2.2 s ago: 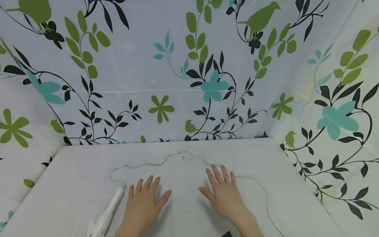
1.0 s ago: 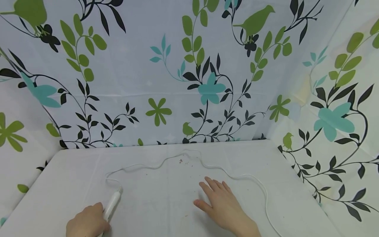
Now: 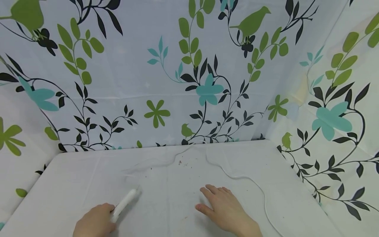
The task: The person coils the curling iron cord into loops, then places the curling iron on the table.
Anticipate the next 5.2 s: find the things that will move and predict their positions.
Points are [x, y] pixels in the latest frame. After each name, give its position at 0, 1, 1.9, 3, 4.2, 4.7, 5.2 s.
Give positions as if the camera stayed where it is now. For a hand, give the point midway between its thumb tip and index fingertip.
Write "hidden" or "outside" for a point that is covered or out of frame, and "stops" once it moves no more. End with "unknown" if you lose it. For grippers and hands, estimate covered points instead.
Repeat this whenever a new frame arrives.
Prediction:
white and gold curling iron with cord: hidden [132, 212] [148, 209] [152, 200] [149, 195] [147, 188] [147, 184]
right hand: [196, 197] [189, 195] [192, 195] [200, 191] [202, 173] [187, 190] [184, 205]

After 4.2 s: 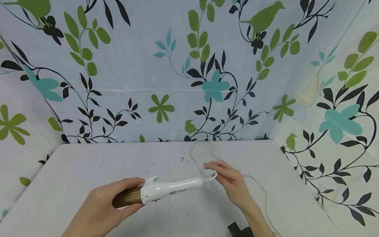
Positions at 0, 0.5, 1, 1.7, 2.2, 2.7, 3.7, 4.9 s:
white and gold curling iron with cord: [154, 192] [154, 185] [152, 182] [155, 188] [154, 190] [154, 190] [157, 200] [150, 188]
left hand: [142, 194] [145, 188] [141, 186] [147, 191] [147, 193] [145, 193] [151, 200] [143, 188]
right hand: [206, 171] [190, 187] [187, 202] [194, 196] [199, 189] [202, 182] [198, 182] [189, 196]

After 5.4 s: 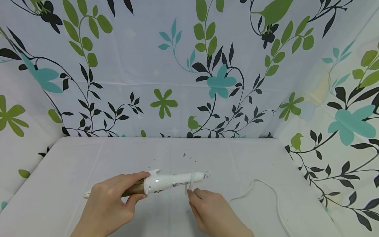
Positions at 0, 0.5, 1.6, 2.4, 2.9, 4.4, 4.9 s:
white and gold curling iron with cord: [152, 184] [151, 182] [153, 187] [152, 189] [154, 195] [153, 194] [154, 191]
left hand: [143, 185] [142, 183] [145, 189] stops
right hand: [186, 199] [186, 205] [194, 203] [198, 183] [198, 176] [187, 184] [185, 200]

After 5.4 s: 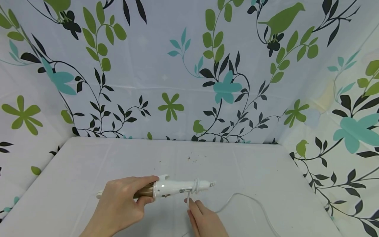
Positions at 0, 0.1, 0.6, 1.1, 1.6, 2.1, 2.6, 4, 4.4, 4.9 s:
white and gold curling iron with cord: [160, 188] [160, 188] [160, 188] [158, 189] [157, 189] [160, 194] [160, 198] [161, 201] [163, 198] [157, 187]
left hand: [153, 189] [153, 188] [152, 188] [149, 189] [148, 189] [150, 193] [152, 197] [154, 200] [155, 196] [150, 188]
right hand: [183, 205] [183, 207] [185, 213] [187, 209] [192, 200] [195, 196] [194, 184] [185, 197] [187, 203] [185, 199]

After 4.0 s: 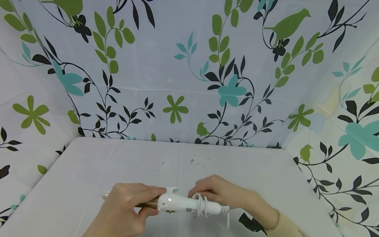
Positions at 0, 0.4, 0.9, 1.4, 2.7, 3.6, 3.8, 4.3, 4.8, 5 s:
white and gold curling iron with cord: [166, 202] [168, 199] [162, 188] [160, 186] [159, 183] [158, 184] [158, 185] [160, 189] [164, 195] [166, 198]
left hand: [160, 201] [161, 197] [156, 189] [154, 187] [150, 187] [150, 189] [150, 189] [151, 193] [156, 197] [158, 197]

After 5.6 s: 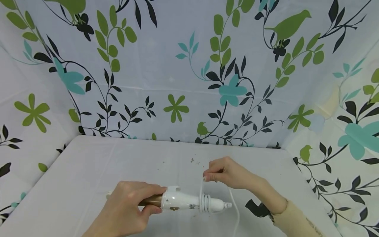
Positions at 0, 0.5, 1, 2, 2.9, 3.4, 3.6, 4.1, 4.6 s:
white and gold curling iron with cord: [169, 199] [167, 196] [166, 194] [162, 185] [158, 179] [158, 178] [157, 178] [157, 179] [159, 181]
left hand: [161, 199] [160, 197] [158, 193] [154, 186] [150, 180] [150, 180] [149, 180] [148, 181] [149, 183]
right hand: [202, 180] [192, 193] unknown

